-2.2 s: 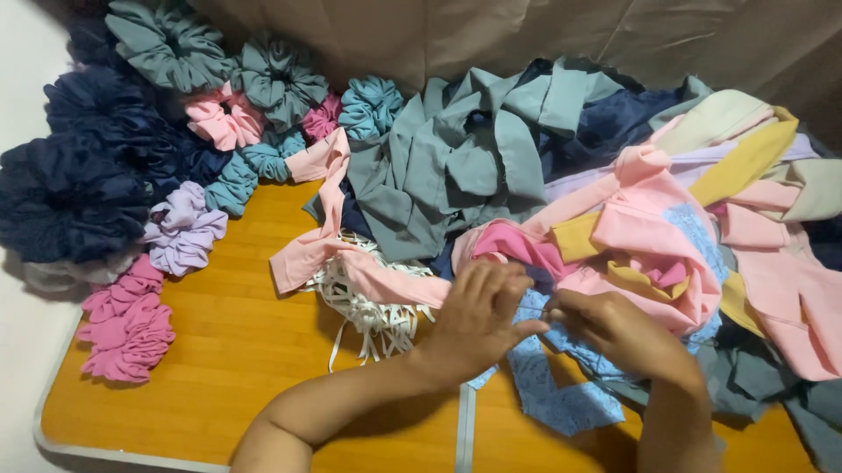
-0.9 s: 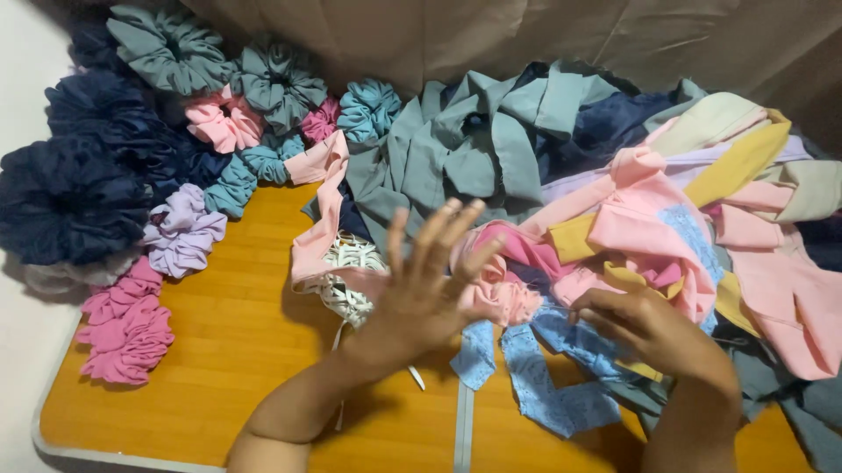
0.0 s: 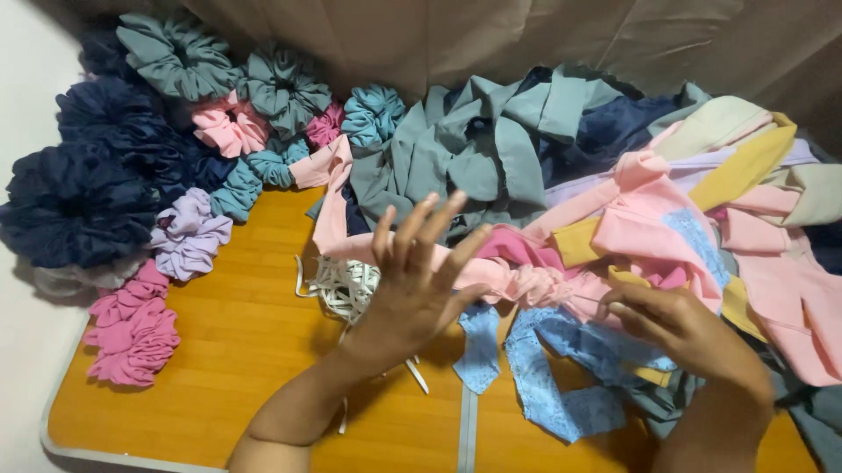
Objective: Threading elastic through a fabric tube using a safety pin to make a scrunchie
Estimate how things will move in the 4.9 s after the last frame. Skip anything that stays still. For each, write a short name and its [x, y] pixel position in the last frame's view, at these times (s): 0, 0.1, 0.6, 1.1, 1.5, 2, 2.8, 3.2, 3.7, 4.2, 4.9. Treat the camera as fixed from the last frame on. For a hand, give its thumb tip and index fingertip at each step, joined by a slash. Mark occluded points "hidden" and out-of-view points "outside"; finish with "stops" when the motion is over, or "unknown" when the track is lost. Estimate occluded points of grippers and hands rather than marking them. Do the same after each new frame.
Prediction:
light pink fabric tube: [382, 250] [453, 264] [381, 265] [389, 292] [387, 294] [455, 269] [399, 304] [405, 307] [474, 261] [458, 253] [413, 262]
thin metal wire loop turner: [595, 302] [604, 300] [643, 317] [578, 322] [680, 337] [746, 320] [694, 316] [717, 342] hidden hidden [745, 319]
left hand: [490, 291]/[485, 229] [463, 287]/[461, 224] [464, 281]/[473, 280] [492, 282]/[496, 298] [497, 323]/[517, 289] [426, 274]/[461, 241] [524, 314]/[510, 294] [532, 316]/[516, 303] [430, 268]/[445, 225] [321, 251]/[331, 212] [494, 283]/[504, 271]
right hand: [615, 313]/[599, 313] [627, 315]/[611, 311] [642, 318]/[627, 304] [562, 321]/[559, 331] [526, 347]/[524, 278] [608, 295]/[590, 270] [563, 306]/[544, 284] [528, 351]/[523, 280] [620, 310]/[620, 275] [691, 286]/[694, 272] [583, 297]/[583, 278]

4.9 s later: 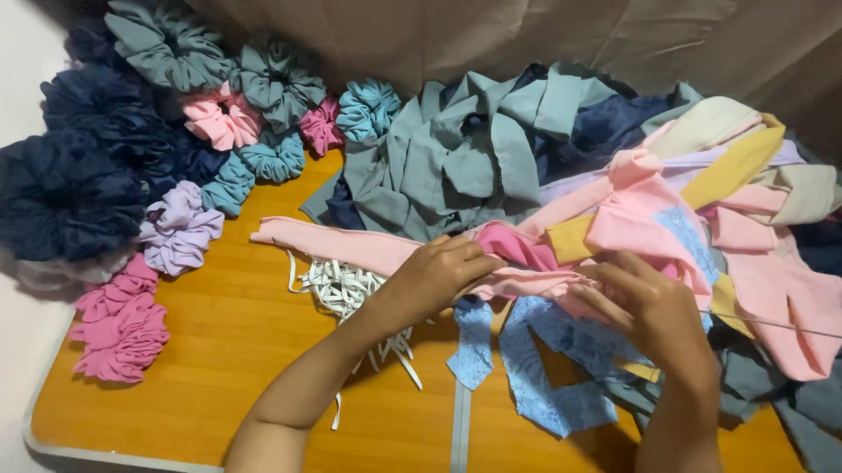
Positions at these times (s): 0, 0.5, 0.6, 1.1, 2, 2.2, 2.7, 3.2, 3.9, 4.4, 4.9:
light pink fabric tube: [408, 259] [421, 279] [415, 268] [406, 281] [412, 297] [465, 299] [407, 298] [401, 286] [498, 285] [485, 298] [508, 301]
thin metal wire loop turner: [737, 318] [701, 322] [701, 322] [700, 323] [699, 327] [707, 325] [683, 318] [655, 336] [739, 342] [731, 348] [724, 344]
left hand: [489, 281]/[499, 269] [520, 296]/[531, 280] [506, 301]/[520, 259] [490, 306]/[490, 297] [522, 338]/[506, 264] [465, 298]/[462, 270] [505, 316]/[502, 305] [475, 310]/[485, 306] [472, 280]/[472, 276] [461, 286]/[462, 245] [475, 288]/[488, 288]
right hand: [577, 295]/[578, 276] [546, 294]/[542, 283] [551, 298]/[546, 283] [542, 300]/[541, 287] [518, 317]/[516, 279] [543, 303]/[540, 288] [525, 303]/[521, 286] [527, 307]/[510, 273] [616, 309]/[616, 301] [607, 321]/[605, 311] [585, 321]/[592, 309]

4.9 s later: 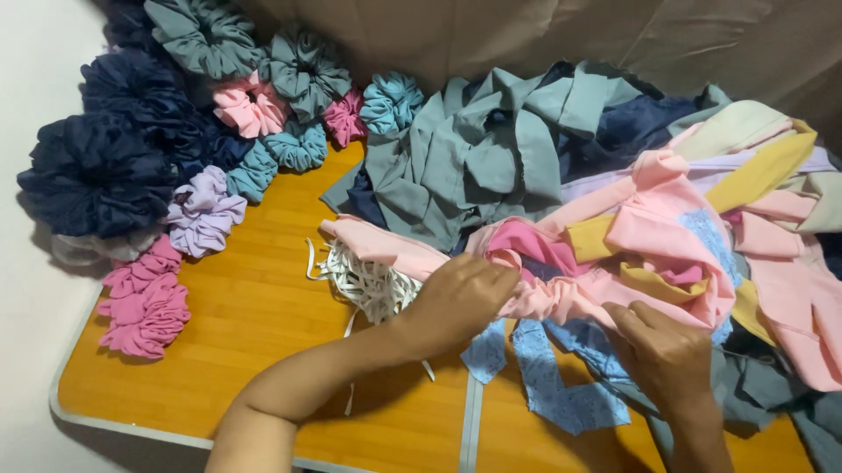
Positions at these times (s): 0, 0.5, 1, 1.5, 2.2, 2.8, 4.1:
light pink fabric tube: [526, 300] [476, 289] [517, 283] [481, 261] [511, 274] [520, 266] [543, 244]
left hand: [494, 285]/[508, 285] [573, 314]/[588, 297] [486, 275]/[482, 271] [567, 282]/[558, 279] [483, 268]/[478, 267] [503, 241]/[497, 181] [444, 223]/[423, 232]
right hand: [603, 323]/[610, 311] [585, 321]/[592, 321] [601, 302]/[605, 298] [600, 300]/[606, 294] [599, 301]/[605, 292] [604, 300]/[609, 291] [625, 288]/[628, 279]

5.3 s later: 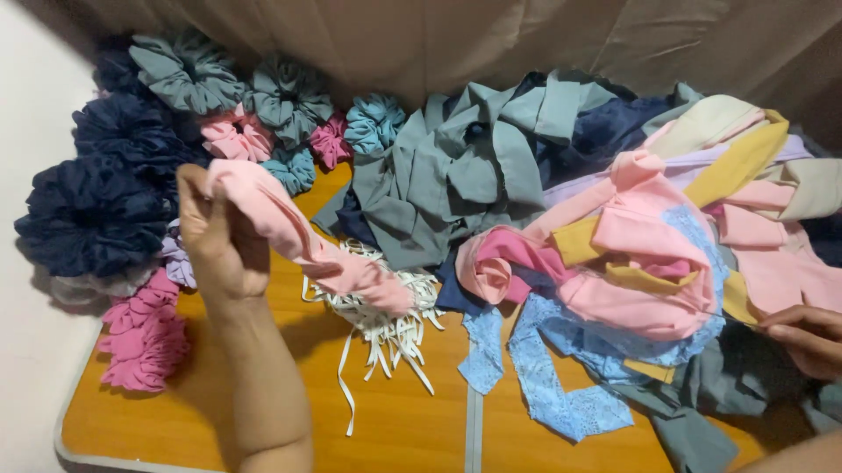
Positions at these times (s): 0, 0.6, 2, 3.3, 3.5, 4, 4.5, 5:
light pink fabric tube: [309, 243] [477, 274] [514, 284] [523, 288] stops
thin metal wire loop turner: [730, 317] hidden [661, 331] stops
left hand: [222, 185]/[214, 192] [475, 282]/[451, 271] [489, 278]/[470, 275] [487, 260]/[456, 259] [487, 257]/[451, 260] [482, 271]/[463, 268] [479, 263]/[464, 260] [480, 271]/[463, 261]
right hand: [768, 327]/[756, 327] [508, 333]/[529, 254] [510, 287]/[509, 289] [532, 283]/[535, 284] [532, 282]/[533, 282] [541, 286]/[539, 282] [537, 290]/[552, 298] [546, 287]/[557, 295]

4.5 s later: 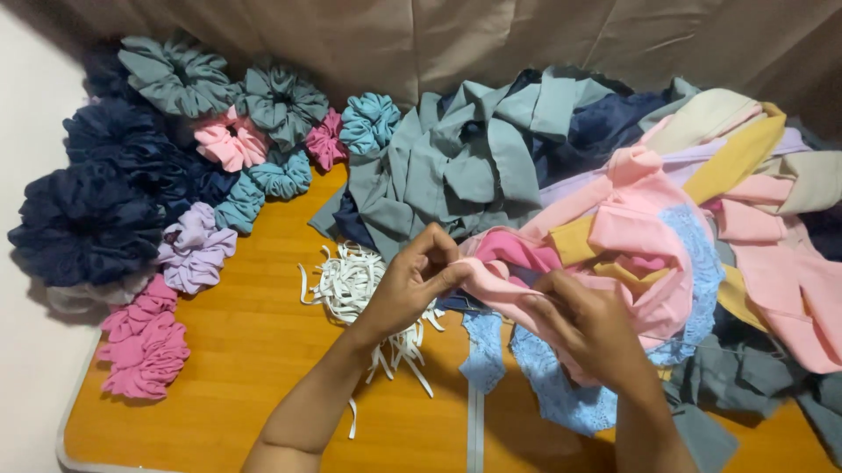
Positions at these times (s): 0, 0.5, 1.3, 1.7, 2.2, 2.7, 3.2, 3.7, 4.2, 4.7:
light pink fabric tube: [516, 298] [516, 292] [515, 309] [550, 285] [476, 312] [494, 359] [498, 364] [482, 356] [481, 330] [499, 337]
left hand: [470, 272]/[456, 270] [472, 281]/[455, 271] [462, 285]/[448, 280] [415, 261]/[400, 256] [472, 274]/[485, 256] [498, 306]/[506, 273] [492, 317]/[493, 315] [488, 336]/[488, 328] [458, 310]/[432, 297] [457, 301]/[437, 297]
right hand: [530, 297]/[545, 305] [539, 294]/[550, 301] [534, 312]/[541, 320] [573, 291]/[578, 301] [479, 325]/[490, 310] [517, 293]/[523, 286] [519, 309]/[522, 295] [503, 321]/[496, 319] [476, 328]/[481, 280] [512, 308]/[504, 297]

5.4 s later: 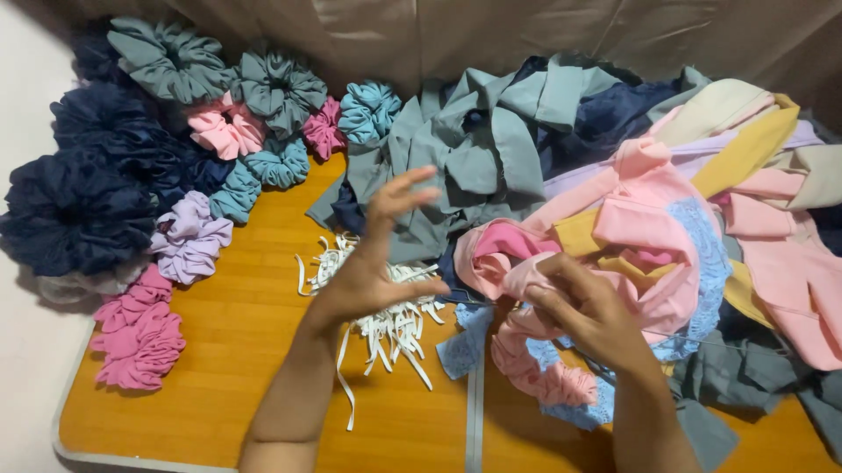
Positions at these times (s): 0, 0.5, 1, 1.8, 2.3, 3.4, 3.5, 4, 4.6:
light pink fabric tube: [520, 342] [422, 250] [480, 286] [493, 279] [418, 256] [460, 338] [450, 309] [440, 314] [418, 275]
left hand: [451, 286]/[438, 199] [312, 196]/[324, 191] [487, 324]/[497, 229] [496, 314]/[508, 235] [321, 216]/[312, 179] [480, 333]/[487, 237] [461, 308]/[480, 266] [400, 303]/[407, 307] [378, 265]/[371, 254]
right hand: [536, 287]/[528, 280] [513, 309]/[511, 303] [492, 298]/[494, 279] [503, 290]/[504, 261] [587, 291]/[586, 268] [484, 303]/[486, 281] [489, 310]/[491, 290] [546, 318]/[567, 298] [542, 337]/[517, 301]

